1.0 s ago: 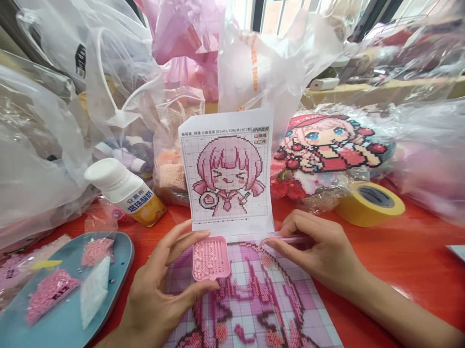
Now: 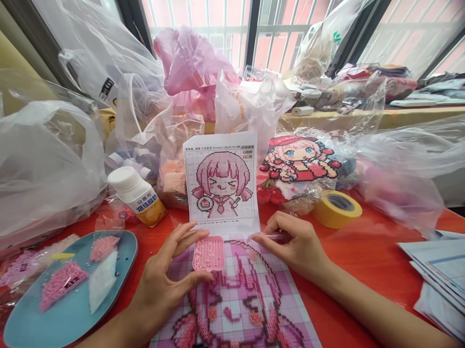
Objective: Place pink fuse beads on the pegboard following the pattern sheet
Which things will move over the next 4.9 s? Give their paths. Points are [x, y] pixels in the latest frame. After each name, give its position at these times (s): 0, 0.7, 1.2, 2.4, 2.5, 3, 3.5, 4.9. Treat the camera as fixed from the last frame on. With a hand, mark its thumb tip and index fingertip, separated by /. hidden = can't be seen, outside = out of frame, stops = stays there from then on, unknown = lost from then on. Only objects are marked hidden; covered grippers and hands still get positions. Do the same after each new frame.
pink bead tray: [209, 254] [209, 255] [209, 256] [207, 252] [208, 255] [208, 255] [207, 253] [212, 263]
left hand: [211, 266]/[194, 223] [211, 266]/[194, 223] [210, 268]/[199, 228] [209, 263]/[193, 223] [209, 269]/[195, 225] [207, 268]/[195, 227] [205, 266]/[195, 226] [214, 281]/[202, 235]

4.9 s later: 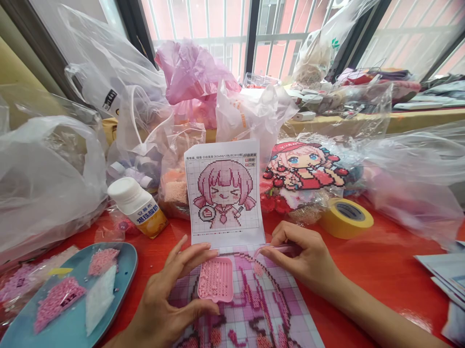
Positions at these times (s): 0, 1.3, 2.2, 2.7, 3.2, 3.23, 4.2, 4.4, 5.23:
pink bead tray: [216, 279] [212, 269] stops
pink tweezers: [275, 248] [273, 253] [274, 258] [272, 256] [273, 251] [273, 251] [276, 248] [276, 247] [274, 256]
left hand: [218, 301]/[205, 248] [212, 281]/[196, 235] [212, 285]/[196, 237] [212, 286]/[195, 236] [214, 285]/[195, 235] [214, 285]/[195, 235] [212, 280]/[195, 235] [212, 280]/[195, 234] [213, 284]/[195, 235]
right hand: [261, 247]/[279, 256] [259, 254]/[279, 259] [257, 259]/[277, 263] [257, 255]/[277, 261] [258, 250]/[277, 256] [258, 250]/[277, 256] [261, 248]/[280, 253] [261, 246]/[280, 252] [258, 257]/[279, 263]

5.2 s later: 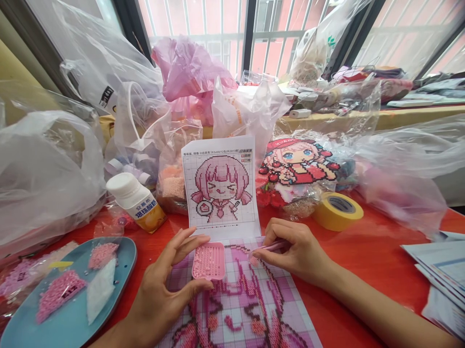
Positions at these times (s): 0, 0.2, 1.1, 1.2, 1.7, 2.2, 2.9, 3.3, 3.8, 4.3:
pink tweezers: [268, 247] [268, 247] [268, 247] [268, 247] [269, 247] [270, 244] [273, 239] [272, 238] stops
right hand: [253, 249]/[273, 254] [253, 248]/[274, 253] [253, 248]/[274, 252] [253, 247]/[274, 252] [254, 251]/[274, 253] [254, 246]/[274, 250] [258, 240]/[276, 245] [257, 239]/[275, 243] stops

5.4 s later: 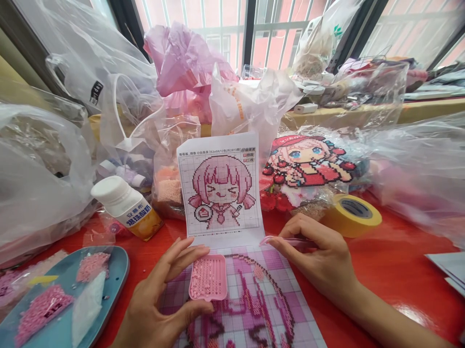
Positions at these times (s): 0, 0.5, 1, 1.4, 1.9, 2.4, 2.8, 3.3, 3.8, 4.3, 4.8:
pink tweezers: [283, 240] [280, 245] [278, 251] [279, 246] [280, 243] [280, 243] [280, 245] [279, 249] [278, 250] [278, 247] [278, 245]
right hand: [269, 236]/[286, 250] [265, 242]/[284, 254] [264, 250]/[281, 257] [266, 242]/[280, 253] [266, 239]/[281, 251] [265, 240]/[281, 252] [266, 240]/[281, 253] [265, 245]/[281, 256] [263, 249]/[280, 257] [264, 246]/[280, 255] [264, 243]/[280, 253]

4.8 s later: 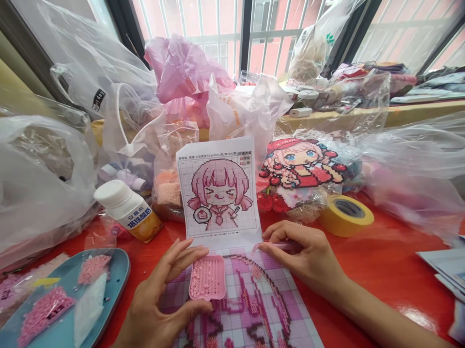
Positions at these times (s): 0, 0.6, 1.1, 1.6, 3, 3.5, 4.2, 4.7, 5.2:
pink tweezers: [275, 245] [276, 243] [273, 249] [274, 249] [273, 253] [273, 254] [271, 262] [270, 264] [270, 267]
right hand: [261, 243]/[276, 253] [263, 240]/[276, 250] [257, 250]/[274, 256] [260, 249]/[278, 254] [261, 254]/[277, 258] [260, 257]/[276, 259] [258, 269]/[275, 267] [259, 272]/[275, 270] [259, 275]/[275, 273]

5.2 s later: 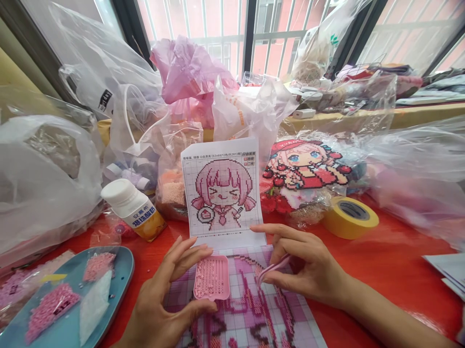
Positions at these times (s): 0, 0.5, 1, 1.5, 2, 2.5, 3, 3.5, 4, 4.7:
pink tweezers: [274, 267] [274, 264] [278, 250] [273, 252] stops
right hand: [262, 275]/[279, 273] [261, 272]/[279, 268] [264, 252]/[280, 256] [260, 255]/[278, 257] stops

